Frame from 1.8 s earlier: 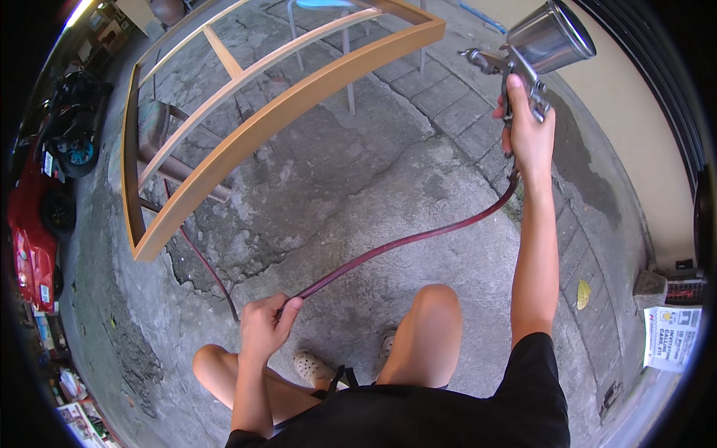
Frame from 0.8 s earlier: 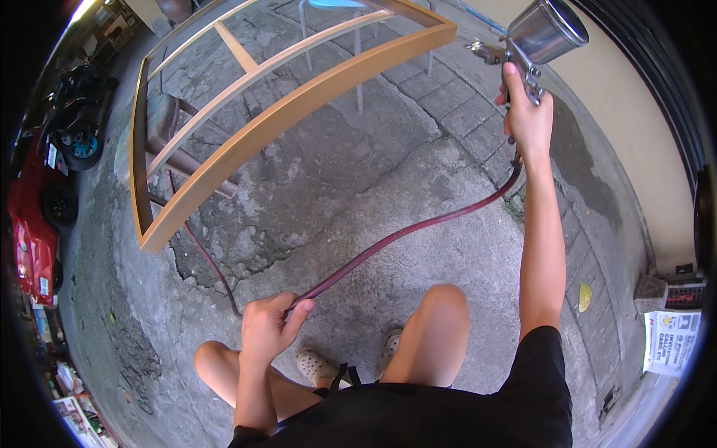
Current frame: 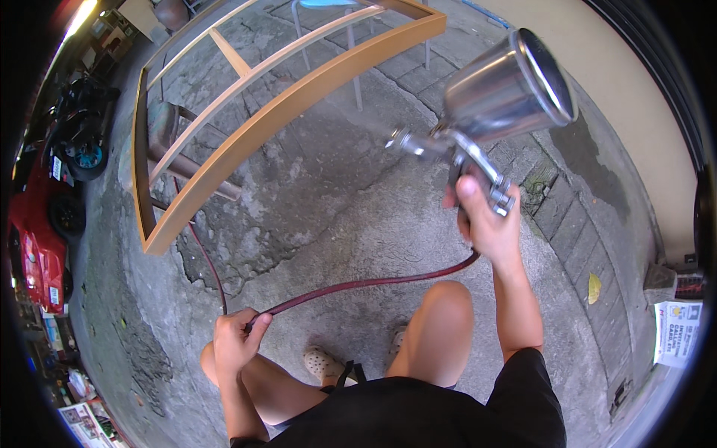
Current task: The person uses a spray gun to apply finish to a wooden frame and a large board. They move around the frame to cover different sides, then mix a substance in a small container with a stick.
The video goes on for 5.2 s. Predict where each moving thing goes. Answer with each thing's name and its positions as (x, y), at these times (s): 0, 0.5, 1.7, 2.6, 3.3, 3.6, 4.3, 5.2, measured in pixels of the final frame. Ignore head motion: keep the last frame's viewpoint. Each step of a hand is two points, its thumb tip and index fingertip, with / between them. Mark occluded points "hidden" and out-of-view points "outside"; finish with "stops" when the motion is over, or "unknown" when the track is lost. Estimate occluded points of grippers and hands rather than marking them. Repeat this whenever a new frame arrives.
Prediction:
metal spray gun with cup: (465, 146) (509, 64) (371, 189) (197, 325) (243, 253) (195, 290) (257, 222) (503, 40)
red air hose: (361, 283) (399, 237) (308, 308) (226, 349) (242, 347) (224, 354) (247, 336) (359, 232)
round metal cup lid: (547, 75) (558, 26) (471, 98) (204, 253) (196, 171) (149, 216) (252, 89) (551, 2)
left hand: (269, 316)/(255, 328) (309, 312)/(294, 318) (227, 335)/(218, 346) (178, 363)/(178, 379) (184, 358)/(185, 366) (168, 365)/(173, 378) (183, 355)/(184, 360) (288, 309)/(267, 310)
right hand: (459, 176)/(449, 187) (495, 75)/(492, 103) (356, 235)/(375, 238) (199, 356)/(216, 337) (239, 288)/(266, 280) (199, 330)/(219, 323) (246, 260)/(274, 258) (491, 47)/(489, 75)

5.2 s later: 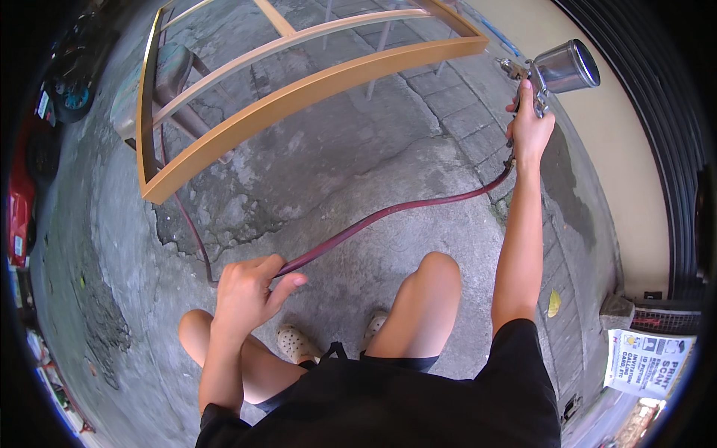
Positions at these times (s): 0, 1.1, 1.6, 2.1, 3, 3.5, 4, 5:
metal spray gun with cup: (536, 78) (313, 214) (205, 292) (325, 217) (397, 160) (514, 104) (566, 82) (204, 260)
red air hose: (387, 211) (247, 312) (201, 328) (222, 320) (269, 293) (372, 235) (414, 205) (211, 325)
round metal cup lid: (585, 63) (458, 123) (270, 214) (441, 171) (501, 101) (573, 84) (612, 82) (250, 119)
left hand: (305, 278)/(276, 278) (167, 327)/(163, 331) (148, 339)/(148, 344) (155, 341)/(155, 344) (194, 326)/(182, 322) (287, 303)/(257, 295) (340, 290)/(307, 282) (149, 336)/(147, 342)
right hand: (524, 81)/(513, 102) (295, 272)/(319, 272) (208, 330)/(225, 317) (304, 255)/(313, 254) (379, 194)/(385, 198) (501, 113)/(493, 130) (558, 82)/(544, 94) (208, 308)/(225, 291)

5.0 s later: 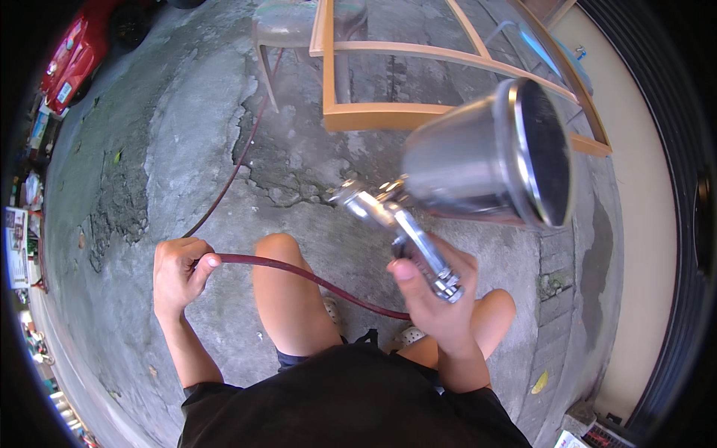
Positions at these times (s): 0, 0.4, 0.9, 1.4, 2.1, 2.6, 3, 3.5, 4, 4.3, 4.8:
metal spray gun with cup: (403, 218) (542, 234) (667, 235) (455, 179) (593, 149) (633, 167) (664, 174) (629, 176) (457, 150) (444, 131) (653, 164)
red air hose: (308, 276) (405, 303) (481, 349) (221, 315) (384, 318) (526, 287) (561, 260) (436, 340) (226, 338) (215, 342) (513, 273)
round metal cup lid: (542, 152) (638, 206) hidden (572, 121) (636, 120) (660, 145) (690, 163) (662, 157) (541, 123) (524, 103) (682, 154)
left hand: (227, 257)/(207, 260) (309, 284)/(291, 279) (330, 301)/(308, 301) (143, 225)/(143, 229) (200, 228)/(191, 239) (371, 238)/(342, 256) (459, 268)/(431, 280) (245, 282)/(228, 288) (119, 253)/(115, 257) (113, 248)/(109, 253) (242, 280)/(258, 285)
right hand: (389, 266)/(402, 256) (528, 275)/(518, 268) (659, 248)/(638, 273) (425, 190)/(406, 251) (590, 149)/(580, 193) (629, 167)/(622, 193) (656, 168)/(647, 191) (628, 175)/(617, 211) (437, 151)/(430, 213) (443, 116)/(433, 192) (652, 157)/(641, 190)

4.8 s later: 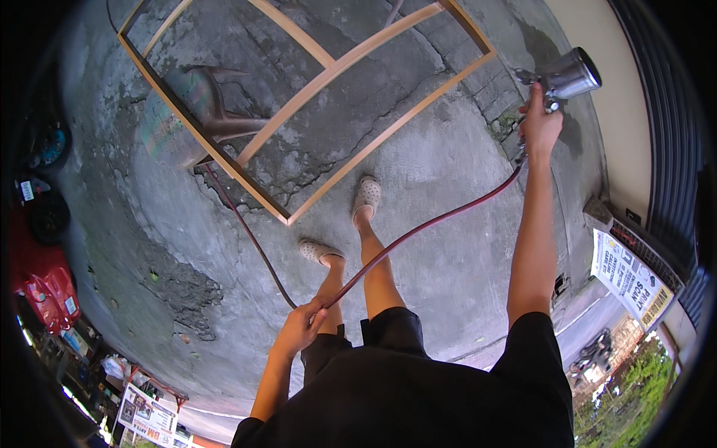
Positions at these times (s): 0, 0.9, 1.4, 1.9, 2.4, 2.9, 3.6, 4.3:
metal spray gun with cup: (540, 85) (135, 150) (69, 98) (59, 86) (59, 93) (105, 5) outside outside
red air hose: (414, 230) (177, 261) (134, 231) (63, 167) (64, 129) (59, 105) (75, 65) (78, 56)
round metal cup lid: (588, 67) (123, 44) hidden hidden (56, 78) hidden outside outside
left hand: (326, 311)/(328, 304) (116, 284)/(122, 292) (66, 258)/(71, 265) unknown
right hand: (535, 83)/(527, 112) (130, 196)/(159, 206) (62, 125)/(81, 126) (50, 106)/(61, 104) (51, 105)/(61, 105) (93, 22)/(105, 28) outside/(160, 2) outside/(167, 8)

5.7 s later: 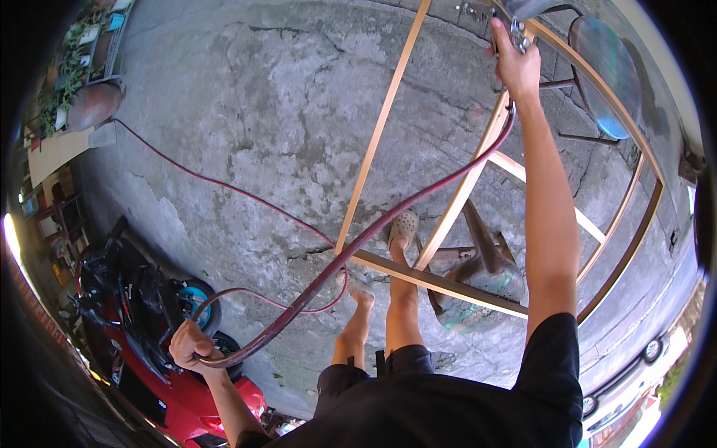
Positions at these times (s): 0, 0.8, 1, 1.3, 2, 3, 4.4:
metal spray gun with cup: (507, 17) (425, 238) (397, 281) (417, 226) outside (370, 366) (412, 388)
red air hose: (358, 242) (325, 355) (319, 377) (328, 355) (329, 206) (332, 323) (393, 358)
round metal cup lid: hidden (455, 183) (420, 233) (432, 165) outside (395, 402) (423, 405)
left hand: (201, 334)/(204, 349) (196, 384)/(196, 373) (199, 391)/(199, 380) (199, 385)/(199, 377) (198, 329)/(200, 347) (241, 291)/(242, 284) (336, 350)/(336, 344)
right hand: (496, 20)/(496, 50) (417, 255)/(425, 252) (398, 296)/(408, 289) (409, 248)/(427, 234) (521, 1)/(512, 24) (346, 373)/(359, 368) (399, 392)/(405, 388)

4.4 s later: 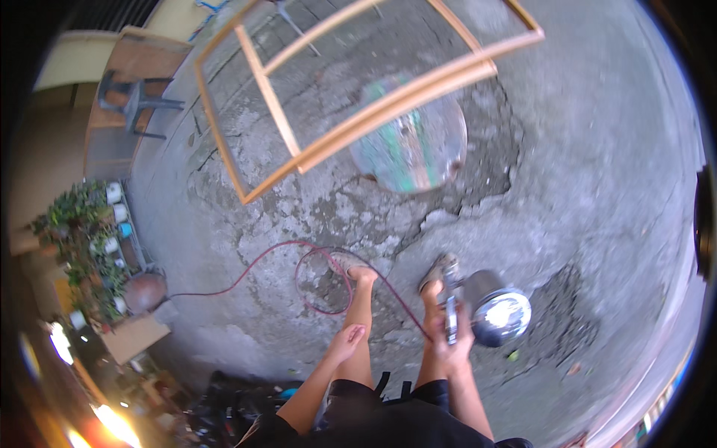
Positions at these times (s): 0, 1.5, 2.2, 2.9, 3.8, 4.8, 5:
metal spray gun with cup: (454, 300) (151, 422) (150, 367) (153, 376) (155, 387) (145, 384) (142, 382)
red air hose: (358, 260) (134, 334) (139, 348) (131, 357) (140, 373) (137, 372) (135, 369)
round metal cup lid: (502, 318) (140, 418) (139, 355) (131, 377) (137, 387) (126, 372) (125, 369)
left hand: (364, 329)/(367, 327) (157, 423)/(158, 411) (153, 371)/(154, 361) (149, 377)/(157, 375) (154, 389)/(161, 389) (145, 389)/(150, 386) (142, 385)/(147, 384)
right hand: (435, 318)/(443, 308) (104, 263)/(105, 256) (109, 356)/(106, 356) (131, 375)/(129, 377) (138, 387)/(136, 387) (122, 370)/(126, 371) (121, 368)/(125, 367)

